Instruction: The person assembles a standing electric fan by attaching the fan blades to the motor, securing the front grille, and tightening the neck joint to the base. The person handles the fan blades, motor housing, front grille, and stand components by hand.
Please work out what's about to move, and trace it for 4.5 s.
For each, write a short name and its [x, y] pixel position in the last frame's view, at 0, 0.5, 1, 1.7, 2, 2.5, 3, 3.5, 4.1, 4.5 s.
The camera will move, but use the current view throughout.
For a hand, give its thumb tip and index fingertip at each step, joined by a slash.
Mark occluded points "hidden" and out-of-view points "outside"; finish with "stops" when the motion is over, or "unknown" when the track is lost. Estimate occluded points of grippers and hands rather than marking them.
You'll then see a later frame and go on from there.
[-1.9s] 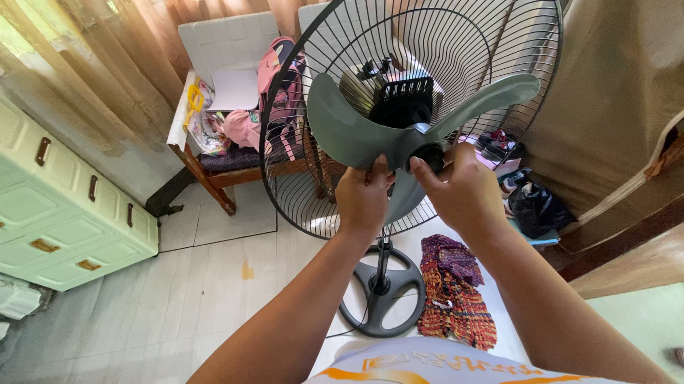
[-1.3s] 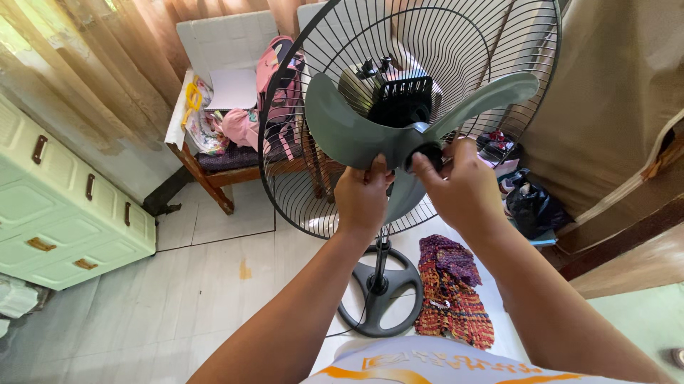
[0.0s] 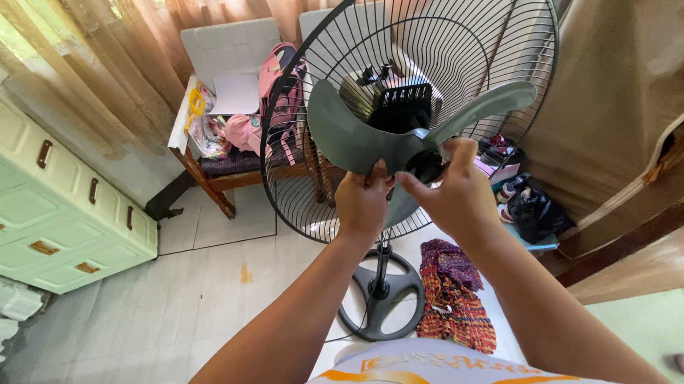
right hand: [402, 178]/[453, 145] [406, 171]/[447, 161] [405, 171]/[450, 157] [406, 174]/[446, 156] [406, 174]/[457, 152] [406, 169]/[450, 157] [403, 175]/[451, 141] [406, 173]/[449, 151] [408, 174]/[446, 162] [405, 180]/[449, 151]

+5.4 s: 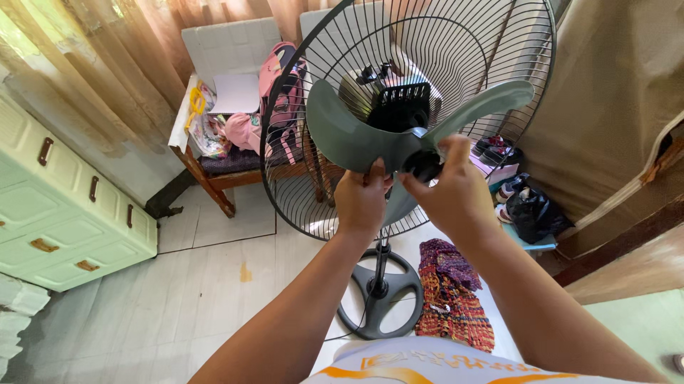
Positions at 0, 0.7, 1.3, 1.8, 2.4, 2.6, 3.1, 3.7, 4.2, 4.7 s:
right hand: [404, 176]/[446, 147] [405, 174]/[445, 162] [405, 174]/[445, 156] [404, 175]/[446, 158] [401, 168]/[446, 156] [403, 177]/[447, 150] [403, 167]/[448, 152] [402, 173]/[446, 157] [403, 176]/[446, 158] [401, 177]/[447, 149]

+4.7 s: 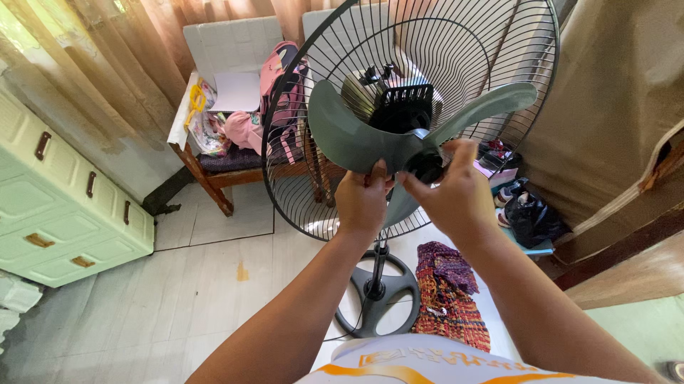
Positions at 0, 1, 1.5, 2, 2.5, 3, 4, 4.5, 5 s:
black round blade cap: [425, 165] [426, 163] [424, 165] [428, 162] [425, 162] [426, 161] [431, 160] [455, 183] [357, 242]
black standing electric fan: [402, 124] [401, 123] [400, 126] [401, 123] [402, 122] [402, 121] [404, 123] [404, 123] [370, 126]
left hand: [384, 161]/[389, 163] [380, 161]/[383, 162] [379, 161]/[383, 161] [382, 158]/[387, 159] [381, 159]/[384, 158] [382, 158]/[387, 159] [385, 160]/[389, 164] [382, 160]/[386, 162] [366, 217]/[374, 217]
right hand: [403, 178]/[450, 151] [404, 172]/[448, 160] [402, 174]/[446, 152] [414, 160]/[440, 167] [406, 173]/[449, 158] [408, 169]/[449, 161] [407, 173]/[449, 158] [429, 181]/[449, 172] [364, 254]/[367, 211]

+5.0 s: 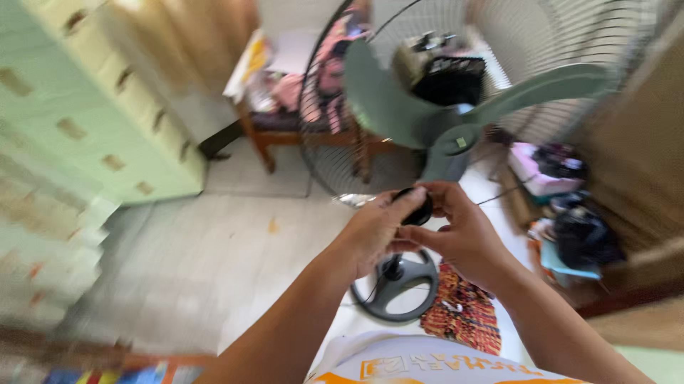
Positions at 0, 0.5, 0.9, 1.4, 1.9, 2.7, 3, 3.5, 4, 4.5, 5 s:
black round blade cap: [414, 206] [216, 334] outside outside outside hidden hidden hidden hidden hidden hidden
black standing electric fan: [444, 101] [444, 101] [444, 101] [444, 101] [444, 101] [444, 101] [444, 101] [426, 75] [463, 99] [470, 102] [454, 105]
left hand: [415, 196]/[423, 199] [247, 305]/[248, 304] [129, 383]/[137, 383] [111, 370]/[115, 370] [114, 352]/[118, 362] [255, 201]/[265, 206] [262, 117]/[231, 90] [299, 79]/[298, 60] [330, 72]/[318, 46] [384, 70]/[382, 64] [437, 78]/[400, 45]
right hand: [405, 233]/[418, 190] [260, 325]/[263, 297] [163, 369]/[186, 358] [94, 383]/[120, 375] [92, 368]/[114, 364] [314, 208]/[316, 216] [386, 178]/[383, 185] [467, 158]/[459, 161] [607, 130]/[643, 123] [500, 182]/[546, 151] [369, 190]/[434, 128]

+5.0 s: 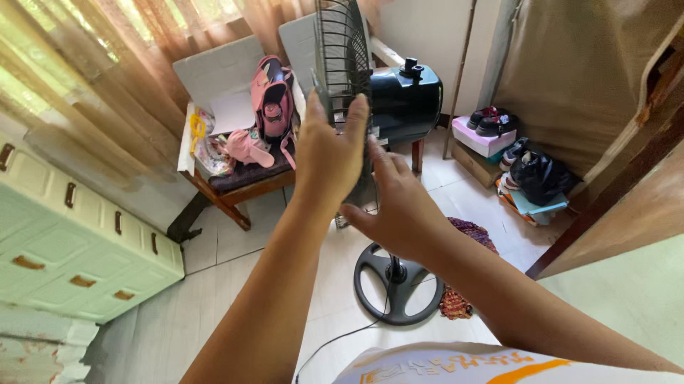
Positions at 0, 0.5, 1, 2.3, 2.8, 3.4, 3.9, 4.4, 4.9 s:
black standing electric fan: [385, 112] [370, 115] [375, 117] [346, 118] [346, 123] [349, 130] stops
left hand: [362, 97]/[320, 81] [338, 106]/[275, 81] [426, 193]/[416, 182] [383, 156]/[370, 148] [382, 159]/[363, 158] [384, 156]/[369, 158] [387, 161]/[374, 163] stops
right hand: [345, 212]/[376, 137] [388, 212]/[391, 205] [403, 176]/[405, 185] [371, 151]/[377, 162] [369, 159]/[374, 166] [372, 153]/[372, 166] [369, 160]/[379, 166] [372, 148]/[368, 160] [371, 155]/[377, 166]

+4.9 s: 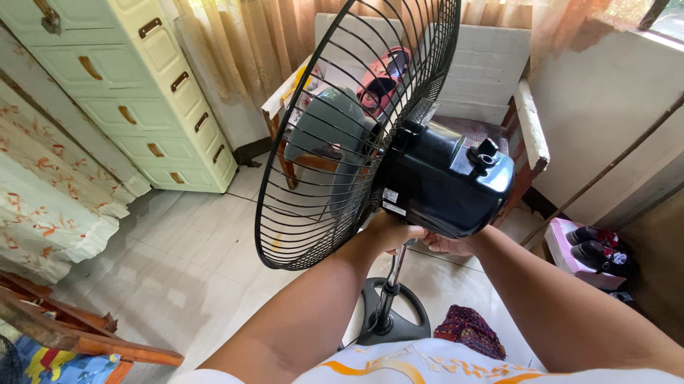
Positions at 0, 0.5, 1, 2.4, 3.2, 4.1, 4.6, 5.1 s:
left hand: [427, 235]/[420, 225] [428, 235]/[421, 221] [422, 237]/[408, 226] [424, 226]/[413, 216] [426, 225]/[411, 210] [421, 219]/[416, 216] [425, 232]/[414, 218] [420, 222]/[411, 210]
right hand: [423, 214]/[421, 229] [421, 217]/[410, 225] [427, 215]/[416, 226] [419, 235]/[409, 227] [420, 233]/[415, 238] [421, 226]/[415, 232] [417, 229]/[410, 229] [417, 230]/[410, 223]

